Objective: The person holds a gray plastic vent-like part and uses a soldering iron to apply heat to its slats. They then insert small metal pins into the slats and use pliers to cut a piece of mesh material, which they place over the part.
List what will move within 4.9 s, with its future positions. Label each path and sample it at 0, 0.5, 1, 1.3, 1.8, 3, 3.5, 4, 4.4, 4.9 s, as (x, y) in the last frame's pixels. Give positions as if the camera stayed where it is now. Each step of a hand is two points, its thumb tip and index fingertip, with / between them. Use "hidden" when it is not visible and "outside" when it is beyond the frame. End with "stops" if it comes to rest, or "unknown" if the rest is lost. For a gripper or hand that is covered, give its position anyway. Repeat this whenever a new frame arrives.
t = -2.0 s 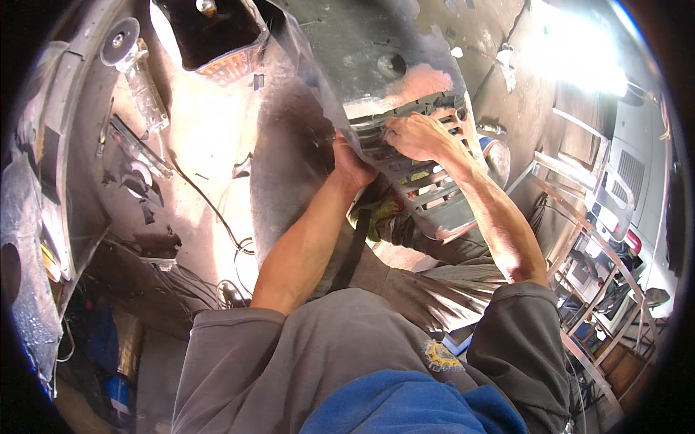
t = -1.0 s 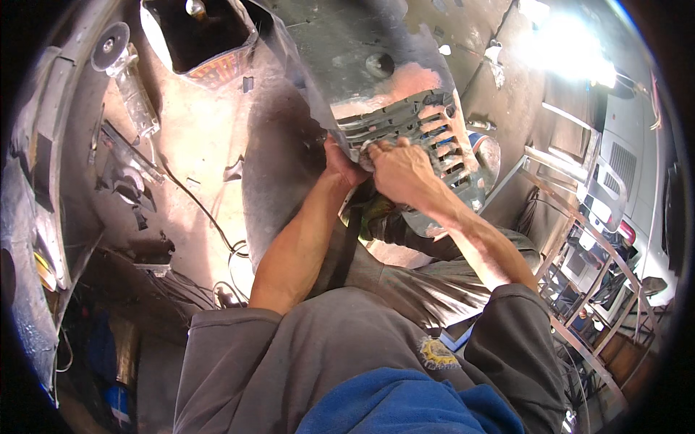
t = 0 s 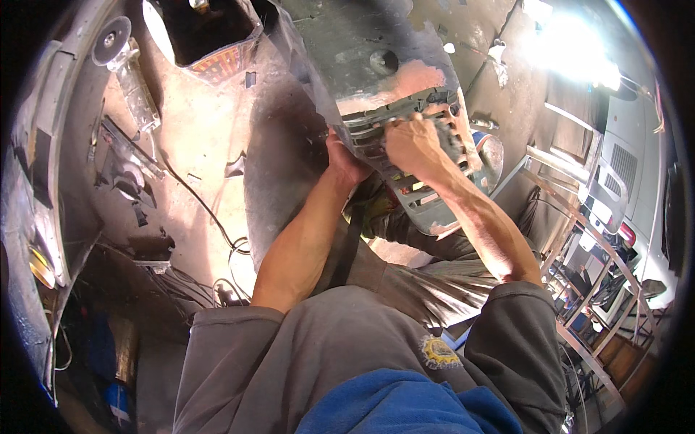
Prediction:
crumpled gray rag: (386, 138) (366, 140) (400, 156) (399, 155) (373, 135) (375, 147) (386, 152) (387, 157) (364, 140) (414, 118)
right hand: (398, 144)/(393, 129) (384, 151)/(379, 140) (379, 147)/(362, 130) (372, 150)/(367, 141) (383, 144)/(380, 136) (359, 120)/(361, 122) (354, 119)/(351, 117) (358, 137)/(364, 130) (361, 134)/(362, 131) (425, 127)/(429, 127)

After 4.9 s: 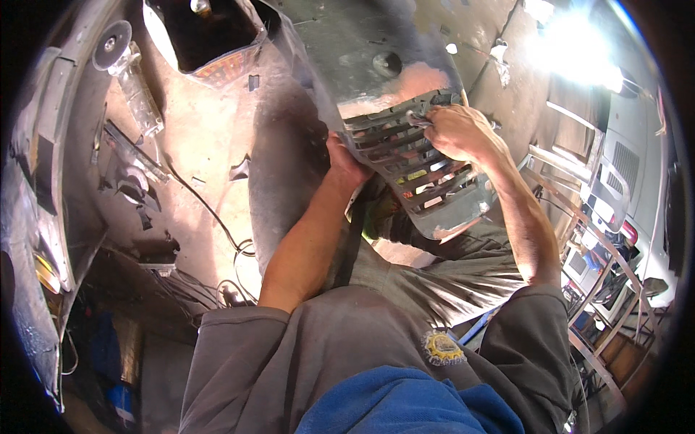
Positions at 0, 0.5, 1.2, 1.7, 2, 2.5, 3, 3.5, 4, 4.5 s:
gray plastic bumper with vent slats: (378, 85) (376, 85) (327, 72) (322, 46) (308, 68) (365, 99) (378, 99) (369, 105) stops
crumpled gray rag: (419, 120) (394, 129) hidden hidden hidden hidden hidden hidden hidden hidden
soldering iron: (488, 124) (488, 124) (488, 124) (488, 124) (483, 123) (537, 160) (556, 156) (511, 166) (512, 138) (464, 154)
left hand: (341, 122)/(374, 113) (339, 122)/(373, 112) (308, 130)/(334, 129) (292, 134)/(314, 138) (300, 147)/(326, 150) (317, 137)/(352, 139) (334, 128)/(368, 130) (346, 125)/(374, 126) (348, 126)/(378, 127) (348, 125)/(380, 128)
right hand: (430, 130)/(433, 129) (403, 143)/(398, 131) (525, 271)/(527, 266) (513, 177)/(508, 187) (477, 119)/(476, 115) (541, 175)/(542, 170) (564, 197)/(569, 174) (554, 215)/(536, 189) (534, 185)/(535, 168) (489, 191)/(494, 165)

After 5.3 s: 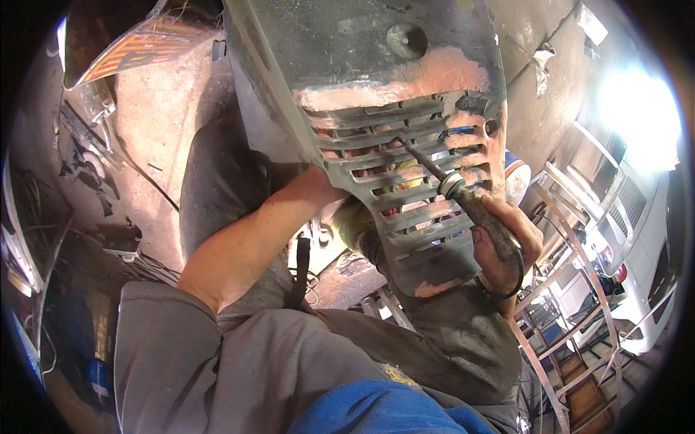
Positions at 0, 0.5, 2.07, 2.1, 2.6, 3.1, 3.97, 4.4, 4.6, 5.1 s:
soldering iron: (452, 184) (450, 186) (453, 191) (454, 191) (466, 183) (454, 189) (465, 187) (455, 191) stops
right hand: (479, 224)/(489, 199) (478, 228)/(484, 197) (482, 234)/(488, 202) (482, 235)/(489, 203) (492, 232)/(501, 200) (481, 230)/(488, 202) (486, 235)/(499, 204) (480, 236)/(491, 205) stops

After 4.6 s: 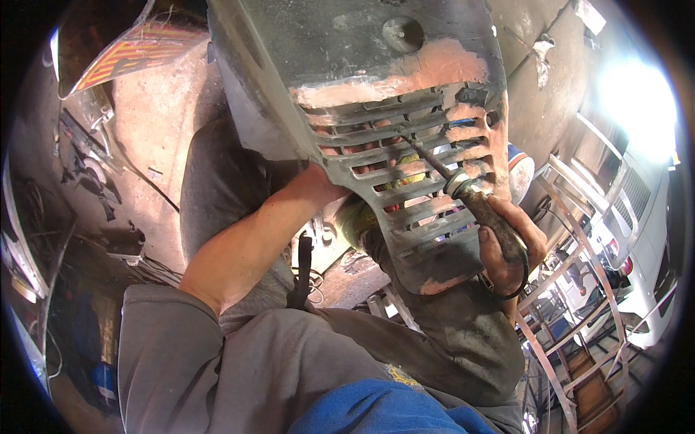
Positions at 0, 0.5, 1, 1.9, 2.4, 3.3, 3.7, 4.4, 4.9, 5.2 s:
gray plastic bumper with vent slats: (371, 85) (371, 84) (371, 84) (372, 84) (375, 83) (377, 85) (375, 90) (376, 88) (362, 93) (359, 93)
soldering iron: (457, 184) (454, 185) (454, 185) (520, 186) (512, 185) (546, 219) (565, 235) (534, 253) (505, 235) (491, 227)
left hand: (341, 116)/(379, 123) (332, 111)/(377, 117) (341, 119)/(377, 122) (349, 116)/(383, 120) (328, 114)/(358, 114) (313, 127)/(327, 125) (279, 214)/(277, 210) (358, 169)/(385, 177) (374, 181)/(398, 178) (380, 188)/(397, 179)
right hand: (485, 232)/(495, 200) (483, 230)/(491, 201) (484, 230)/(490, 200) (525, 249)/(544, 219) (517, 244)/(540, 218) (553, 274)/(576, 244) (557, 291)/(578, 262) (537, 299)/(561, 272) (533, 274)/(546, 244) (525, 263)/(541, 231)

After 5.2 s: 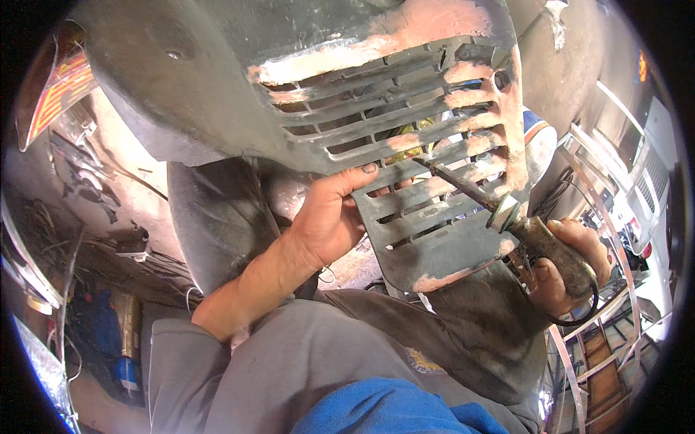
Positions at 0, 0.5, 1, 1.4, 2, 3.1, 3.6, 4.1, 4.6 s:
soldering iron: (503, 214) (490, 213) (491, 216) (491, 211) (490, 213) (494, 214) (498, 210) (487, 208) (488, 210)
left hand: (368, 168)/(392, 155) (373, 182)/(394, 160) (375, 192)/(391, 163) stops
right hand: (541, 263)/(563, 221) (531, 258)/(546, 221) (535, 260)/(551, 221) (537, 257)/(556, 212) (532, 258)/(551, 215) (535, 261)/(554, 218) (537, 266)/(560, 219) (530, 254)/(546, 210) (531, 257)/(548, 215)

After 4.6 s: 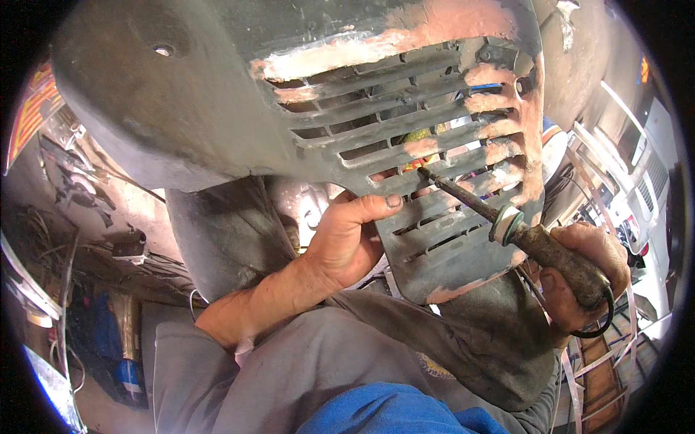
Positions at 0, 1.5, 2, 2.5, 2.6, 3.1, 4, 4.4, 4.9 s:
gray plastic bumper with vent slats: (332, 59) outside outside outside outside (360, 40) (374, 43) (370, 46) (366, 44)
soldering iron: (506, 225) hidden hidden (588, 217) (581, 212) (620, 230) (559, 197) (487, 168) (483, 165)
left hand: (392, 202)/(404, 166) (386, 174)/(397, 137) (388, 155)/(384, 105) (398, 128)/(373, 81) (404, 147)/(395, 95) (238, 156)/(274, 148) (303, 85)/(373, 69) (297, 90)/(378, 70) (300, 87)/(377, 72)

